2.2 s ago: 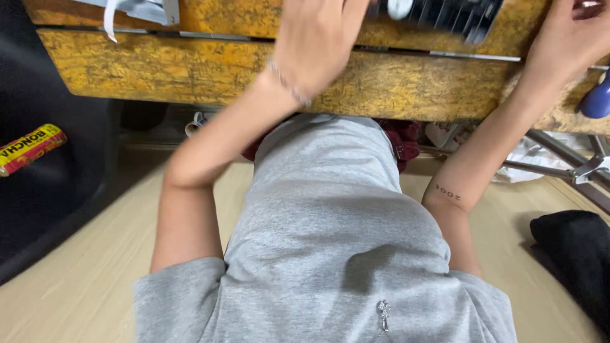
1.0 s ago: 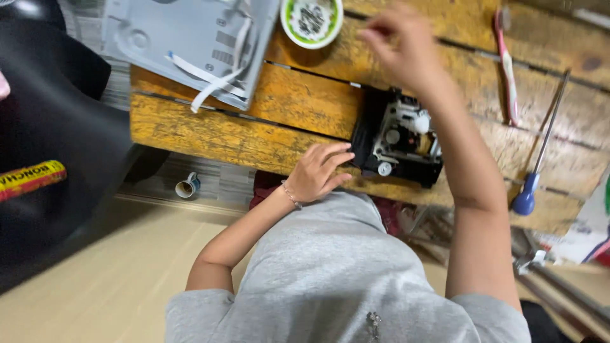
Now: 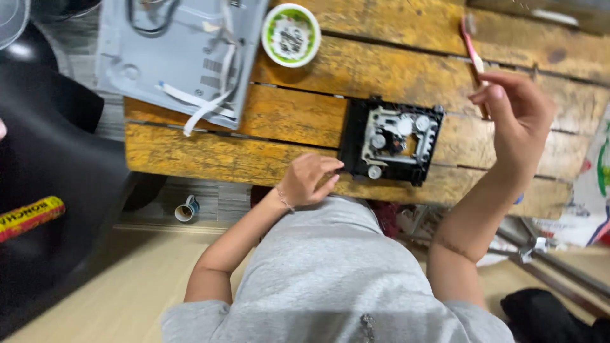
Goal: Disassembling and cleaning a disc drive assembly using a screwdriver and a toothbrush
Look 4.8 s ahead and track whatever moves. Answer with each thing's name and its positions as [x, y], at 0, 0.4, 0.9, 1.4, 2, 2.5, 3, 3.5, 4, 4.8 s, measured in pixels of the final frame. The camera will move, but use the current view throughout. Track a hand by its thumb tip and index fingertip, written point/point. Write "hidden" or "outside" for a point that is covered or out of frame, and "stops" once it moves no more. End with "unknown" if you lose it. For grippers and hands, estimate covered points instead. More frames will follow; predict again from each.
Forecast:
blue-handled screwdriver: [532, 127] [532, 127] [532, 136] [538, 147] [550, 171] [556, 168] [554, 172] [557, 175] [604, 171] outside
black disc drive assembly: [392, 141] [394, 137] [398, 123] [398, 107] stops
left hand: [339, 177]/[342, 166] [371, 191]/[380, 161] [381, 165]/[383, 124] [374, 147]/[386, 111] [375, 147]/[387, 113] [373, 148]/[386, 113] [372, 149]/[388, 121] [369, 147]/[386, 124] [369, 144]/[390, 123] [375, 146]/[388, 124]
right hand: [490, 83]/[480, 76] [522, 158]/[528, 155] [514, 180]/[529, 182] unknown

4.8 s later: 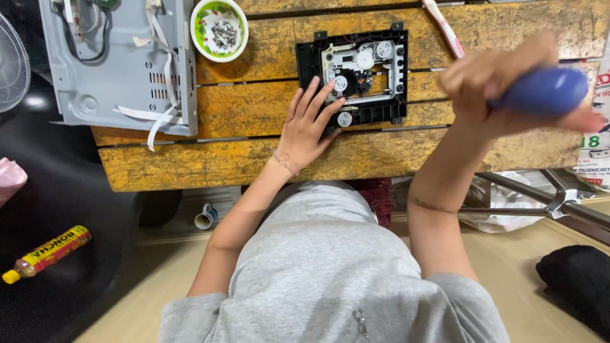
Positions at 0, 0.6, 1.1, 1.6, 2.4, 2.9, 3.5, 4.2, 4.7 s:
blue-handled screwdriver: [510, 93] [490, 104] [494, 115] [490, 99] [494, 69] [508, 85] [520, 66] [464, 75] [511, 109]
right hand: [600, 130]/[492, 97] [606, 154]/[548, 90] outside/[532, 144] [596, 90]/[544, 86] outside/[570, 25] outside/[605, 83] outside/[574, 61] [464, 95]/[461, 98] outside/[567, 142]

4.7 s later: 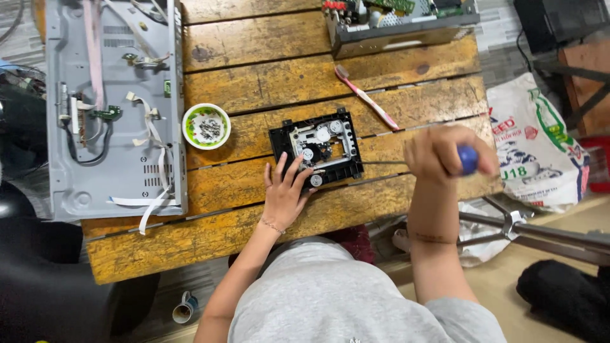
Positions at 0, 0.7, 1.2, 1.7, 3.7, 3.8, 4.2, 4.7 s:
blue-handled screwdriver: [419, 162] [417, 164] [400, 152] [414, 157] [404, 148] [421, 158] [410, 140] [433, 135]
right hand: [490, 173]/[459, 178] [446, 196]/[452, 193] [423, 127]/[422, 134] [466, 180]/[458, 175] [442, 136]/[415, 141] [447, 157]/[431, 158] [454, 116]/[426, 127] [459, 117]/[441, 122]

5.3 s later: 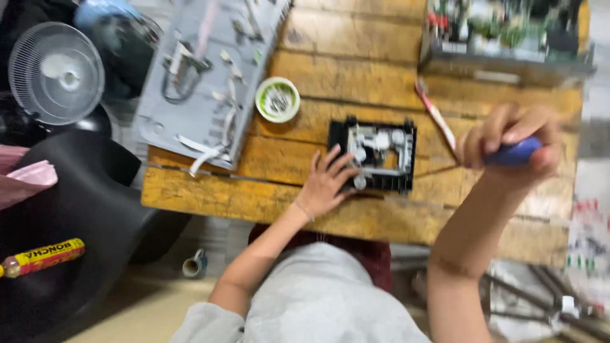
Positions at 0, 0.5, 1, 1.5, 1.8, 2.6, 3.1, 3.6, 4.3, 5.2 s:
blue-handled screwdriver: [478, 160] [473, 196] [480, 169] [544, 191] [511, 180] [507, 184] [502, 187] [503, 189] [507, 234] [492, 227]
left hand: [357, 194]/[358, 173] [358, 192]/[360, 175] [359, 197]/[359, 175] [359, 193]/[362, 170] [368, 193]/[362, 158] [407, 186]/[413, 170] [407, 185]/[407, 178] [409, 183]/[404, 178] [398, 188]/[399, 181] [403, 184]/[396, 181]
right hand: [540, 158]/[509, 148] [528, 222]/[490, 223] [535, 161]/[526, 143] [605, 204]/[542, 199] outside/[586, 165] [559, 190]/[526, 205] [561, 191]/[528, 200] [580, 200]/[558, 211] outside/[578, 278] [581, 270]/[548, 262]

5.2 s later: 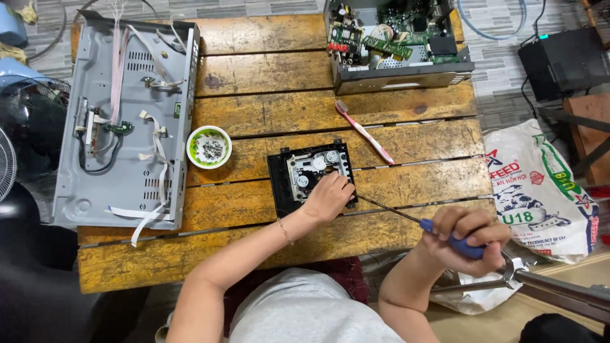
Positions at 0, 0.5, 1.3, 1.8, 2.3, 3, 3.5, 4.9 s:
blue-handled screwdriver: [424, 224] [422, 229] [417, 228] [406, 219] [395, 195] [413, 184] [407, 193] [434, 219]
black disc drive assembly: [312, 179] [312, 179] [310, 180] [310, 179] [312, 179] [311, 179] [311, 178] [313, 166]
right hand: [496, 245]/[473, 243] [493, 261]/[472, 254] [492, 261]/[473, 253] [469, 249]/[466, 222] [439, 223]/[407, 193] [447, 191]/[436, 176] [472, 201]/[459, 184] [512, 246]/[494, 246]

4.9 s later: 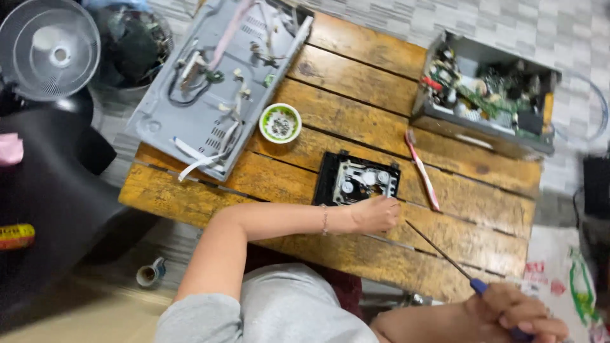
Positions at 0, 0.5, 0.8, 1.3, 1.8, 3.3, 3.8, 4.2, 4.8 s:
blue-handled screwdriver: [471, 280] [475, 288] [479, 290] [471, 291] [466, 286] [442, 290] [444, 291] [446, 295] [454, 289]
left hand: [390, 219]/[388, 222] [380, 218]/[389, 218] [385, 219]/[394, 217] [387, 211]/[387, 214] [384, 229]/[392, 218] [385, 217]/[376, 217] [389, 224]/[387, 216] [371, 172]/[360, 177] [272, 116]/[266, 116]
right hand: [548, 339]/[525, 332] outside/[517, 342] outside outside/[513, 341] [533, 341]/[509, 334] outside outside/[495, 342] outside outside

